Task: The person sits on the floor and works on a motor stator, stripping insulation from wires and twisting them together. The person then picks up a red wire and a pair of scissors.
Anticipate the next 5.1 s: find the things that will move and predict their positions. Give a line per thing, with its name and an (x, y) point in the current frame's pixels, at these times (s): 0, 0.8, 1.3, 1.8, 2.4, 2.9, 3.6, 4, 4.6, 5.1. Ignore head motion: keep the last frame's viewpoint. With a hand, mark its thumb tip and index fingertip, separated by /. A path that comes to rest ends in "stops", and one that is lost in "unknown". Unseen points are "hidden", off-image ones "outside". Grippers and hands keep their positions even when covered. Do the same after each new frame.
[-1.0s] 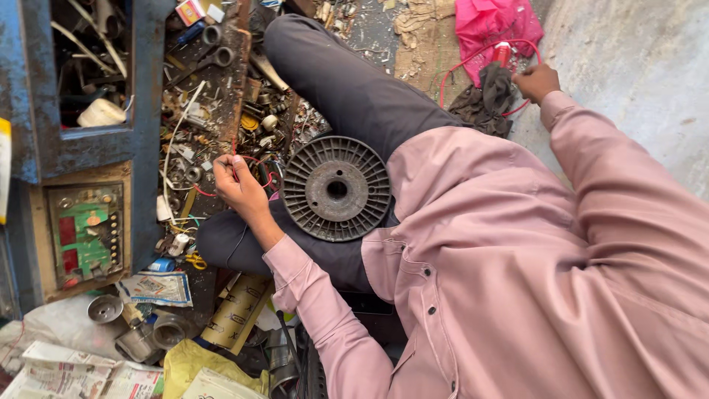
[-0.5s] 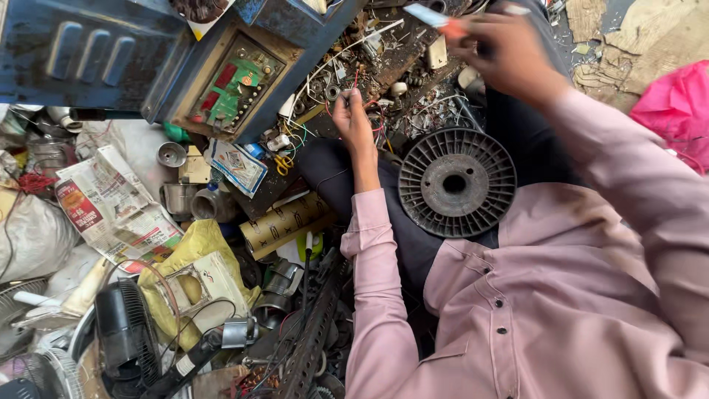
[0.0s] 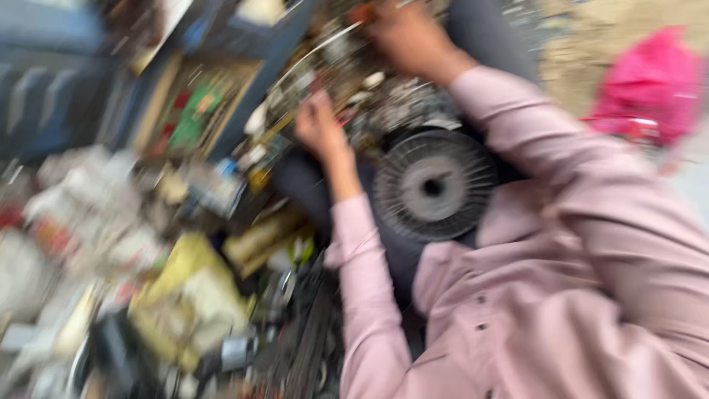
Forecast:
orange-handled scissors: (361, 14) (368, 21) (372, 25) stops
red-handled immersion heater: (620, 137) (620, 137) hidden hidden (614, 162) (661, 164) outside outside (686, 75) (655, 111)
thin red and black wire: (316, 86) (337, 123) (335, 137) (332, 158) (360, 140) (392, 120) (387, 130) stops
left hand: (319, 96)/(324, 96) (363, 114)/(358, 119) (368, 109)/(362, 117) (372, 117)/(367, 127) (382, 111)/(374, 123) (390, 119)/(384, 126) (385, 131)/(379, 135) (384, 128)/(377, 135) (387, 132)/(382, 139) (386, 133)/(382, 139)
right hand: (383, 48)/(369, 27) (406, 11)/outside unknown

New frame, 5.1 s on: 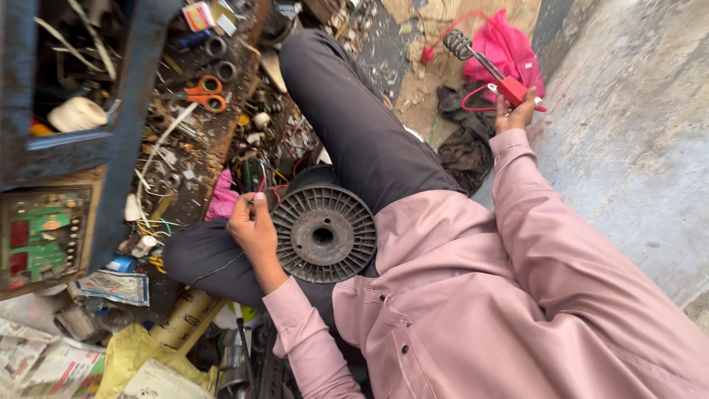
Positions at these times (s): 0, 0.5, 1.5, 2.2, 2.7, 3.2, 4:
red-handled immersion heater: (504, 84) (504, 99) hidden hidden hidden hidden hidden
thin red and black wire: (260, 188) (272, 189) (256, 349) (274, 394) (297, 318) (315, 259) (322, 272)
black smartphone: hidden hidden (306, 398) (306, 398) (306, 398) (304, 331) (277, 393)
left hand: (259, 194)/(260, 199) (272, 191)/(272, 197) (269, 327)/(269, 322) (291, 344)/(288, 331) (284, 327)/(258, 345) (316, 305)/(284, 341) (299, 352)/outside
right hand: (554, 63)/(526, 66) (527, 65)/(509, 69) (277, 290)/(271, 285) (323, 349)/(286, 356) (321, 212)/(329, 213) (365, 141)/(374, 151) unknown

